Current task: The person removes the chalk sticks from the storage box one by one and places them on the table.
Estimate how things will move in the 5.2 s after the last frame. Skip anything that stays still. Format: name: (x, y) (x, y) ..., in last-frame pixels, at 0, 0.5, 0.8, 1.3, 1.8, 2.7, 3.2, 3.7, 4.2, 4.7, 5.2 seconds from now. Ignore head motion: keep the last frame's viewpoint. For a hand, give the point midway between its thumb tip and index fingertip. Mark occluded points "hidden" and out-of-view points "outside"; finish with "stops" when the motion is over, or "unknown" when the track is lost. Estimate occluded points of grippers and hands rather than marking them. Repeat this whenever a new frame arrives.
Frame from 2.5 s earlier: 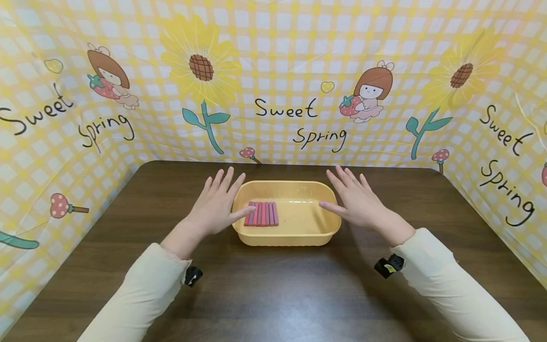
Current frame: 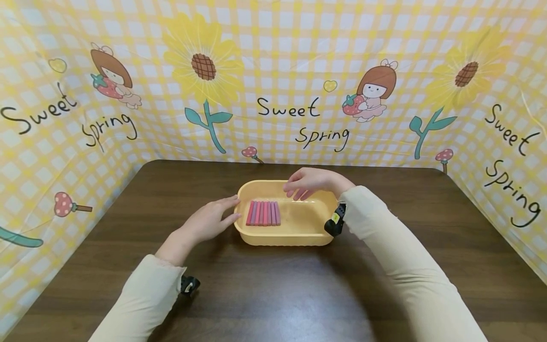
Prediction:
light pink chalk stick: (279, 213) (279, 213) (279, 213) (279, 213) (278, 214) (279, 213) (283, 201) (297, 192) (324, 190) (350, 199) (353, 213)
right hand: (276, 190) (273, 193) (271, 197) (270, 207) (269, 211) (270, 210) (275, 199) (290, 192) (315, 191) (340, 201) (343, 213)

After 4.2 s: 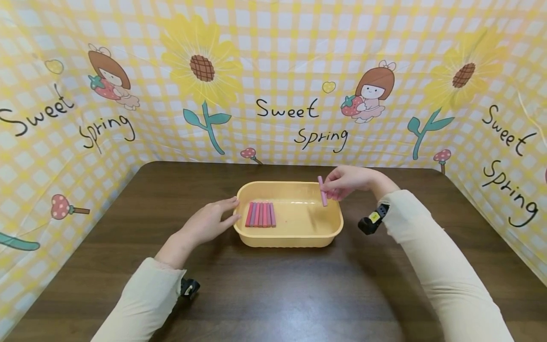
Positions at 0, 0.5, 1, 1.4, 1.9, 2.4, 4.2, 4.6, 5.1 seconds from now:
light pink chalk stick: (323, 191) (349, 200) (352, 214) (348, 217) stops
right hand: (314, 192) (339, 201) (342, 214) (340, 217) (340, 216) (332, 195) (272, 202) (268, 205) (266, 211)

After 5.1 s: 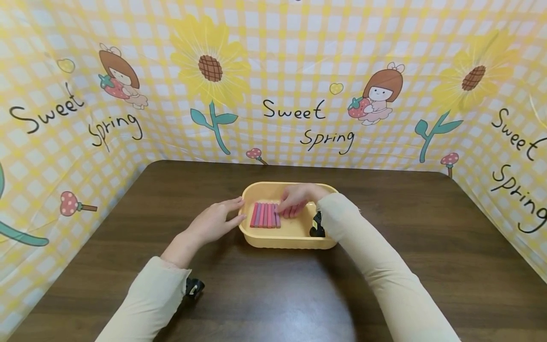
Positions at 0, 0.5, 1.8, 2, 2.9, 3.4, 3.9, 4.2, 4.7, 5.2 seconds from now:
lilac pink chalk stick: (278, 216) (278, 216) (285, 201) (288, 198) (312, 199) (328, 198) (341, 199) (348, 200) (358, 205) (361, 214)
right hand: (271, 212) (269, 213) (277, 202) (280, 199) (303, 200) (318, 200) (331, 200) (339, 200) (348, 205) (351, 213)

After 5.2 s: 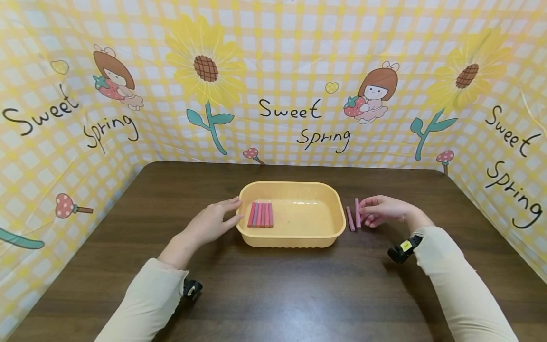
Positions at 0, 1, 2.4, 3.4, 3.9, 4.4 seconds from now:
right hand: (348, 212) (348, 215) (299, 190) (275, 197) (271, 199) (266, 205)

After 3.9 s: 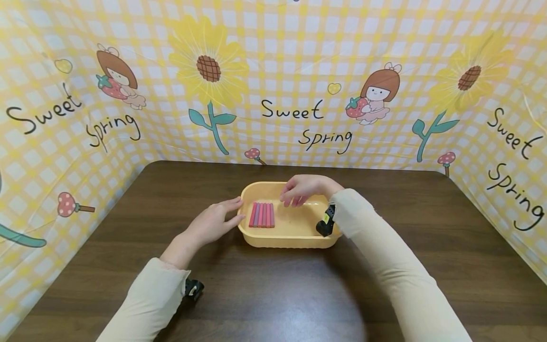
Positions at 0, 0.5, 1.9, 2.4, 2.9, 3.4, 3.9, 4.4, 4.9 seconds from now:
rose pink chalk stick: (272, 215) (272, 215) (273, 215) (275, 213) (280, 202) (285, 193) (298, 192) (317, 192) (337, 196)
right hand: (273, 199) (268, 206) (266, 213) (268, 212) (271, 200) (277, 192) (289, 190) (306, 191) (327, 196)

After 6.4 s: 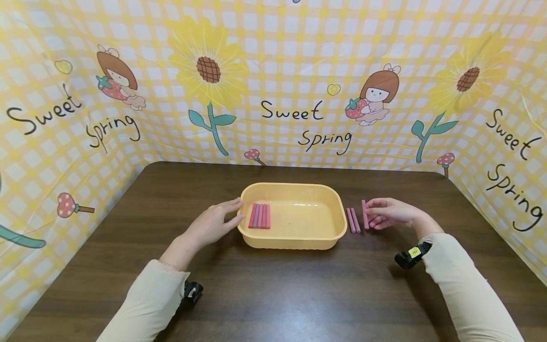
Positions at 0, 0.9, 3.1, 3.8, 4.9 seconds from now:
right hand: (354, 210) (351, 215) (290, 194) (277, 195) (267, 212)

